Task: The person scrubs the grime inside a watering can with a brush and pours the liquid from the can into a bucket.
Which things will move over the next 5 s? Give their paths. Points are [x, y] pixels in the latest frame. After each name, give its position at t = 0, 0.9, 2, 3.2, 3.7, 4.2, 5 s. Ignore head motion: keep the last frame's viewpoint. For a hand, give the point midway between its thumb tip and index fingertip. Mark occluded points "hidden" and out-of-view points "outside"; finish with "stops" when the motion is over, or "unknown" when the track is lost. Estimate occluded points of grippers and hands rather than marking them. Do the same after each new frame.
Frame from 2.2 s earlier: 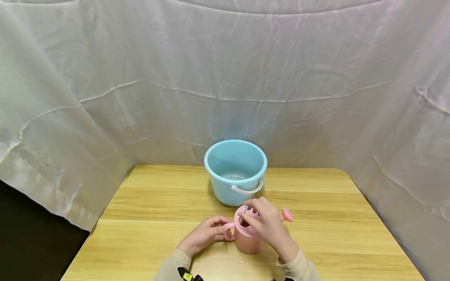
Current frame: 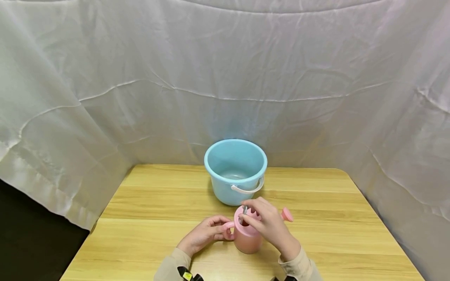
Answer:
small gray cleaning brush: [244, 213] [243, 212] [247, 210] [250, 211] [250, 210] [250, 215] [254, 216]
right hand: [242, 210] [239, 213] [247, 206] [249, 205] [250, 207] [247, 213] [250, 217]

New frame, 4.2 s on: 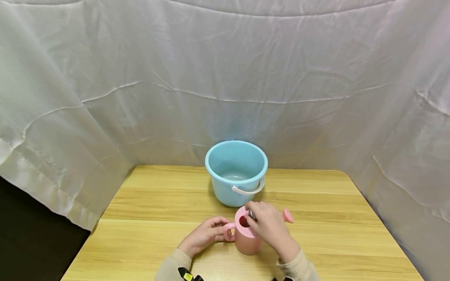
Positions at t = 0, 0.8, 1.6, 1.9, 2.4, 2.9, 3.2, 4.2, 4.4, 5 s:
right hand: [248, 213] [251, 218] [249, 222] [249, 223] [250, 216] [251, 213] [245, 221] stops

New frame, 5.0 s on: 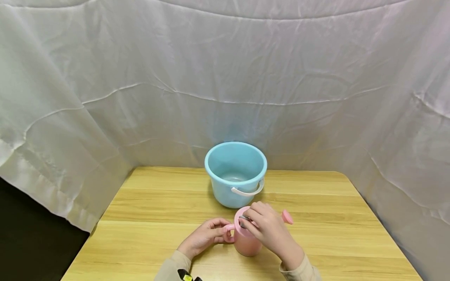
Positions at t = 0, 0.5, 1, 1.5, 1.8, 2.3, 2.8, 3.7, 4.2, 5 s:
right hand: [243, 220] [239, 219] [238, 215] [245, 210] [243, 211] [240, 217] [240, 219] [240, 218] [239, 217] [243, 213]

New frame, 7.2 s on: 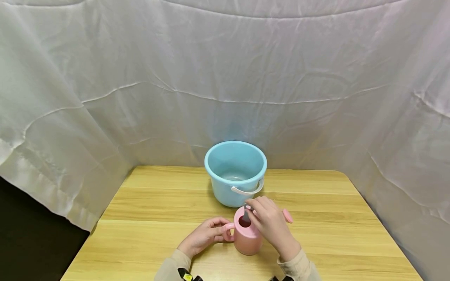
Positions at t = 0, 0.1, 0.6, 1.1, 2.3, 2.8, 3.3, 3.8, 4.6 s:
right hand: [247, 206] [247, 207] [247, 212] [248, 216] [253, 212] [246, 216] [243, 220] [244, 214] [240, 218]

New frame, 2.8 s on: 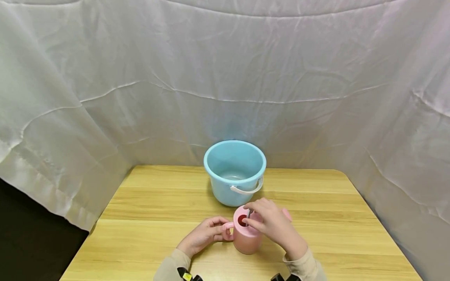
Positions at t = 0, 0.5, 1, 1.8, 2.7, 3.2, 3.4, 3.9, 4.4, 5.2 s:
small gray cleaning brush: [249, 216] [246, 217] [246, 219] [245, 217] [242, 221] [243, 214] [243, 214] [241, 214] [240, 214] [243, 212]
right hand: [245, 215] [242, 219] [244, 213] [239, 218] [240, 223] [241, 215] [240, 214] [239, 215] [239, 214] [244, 208]

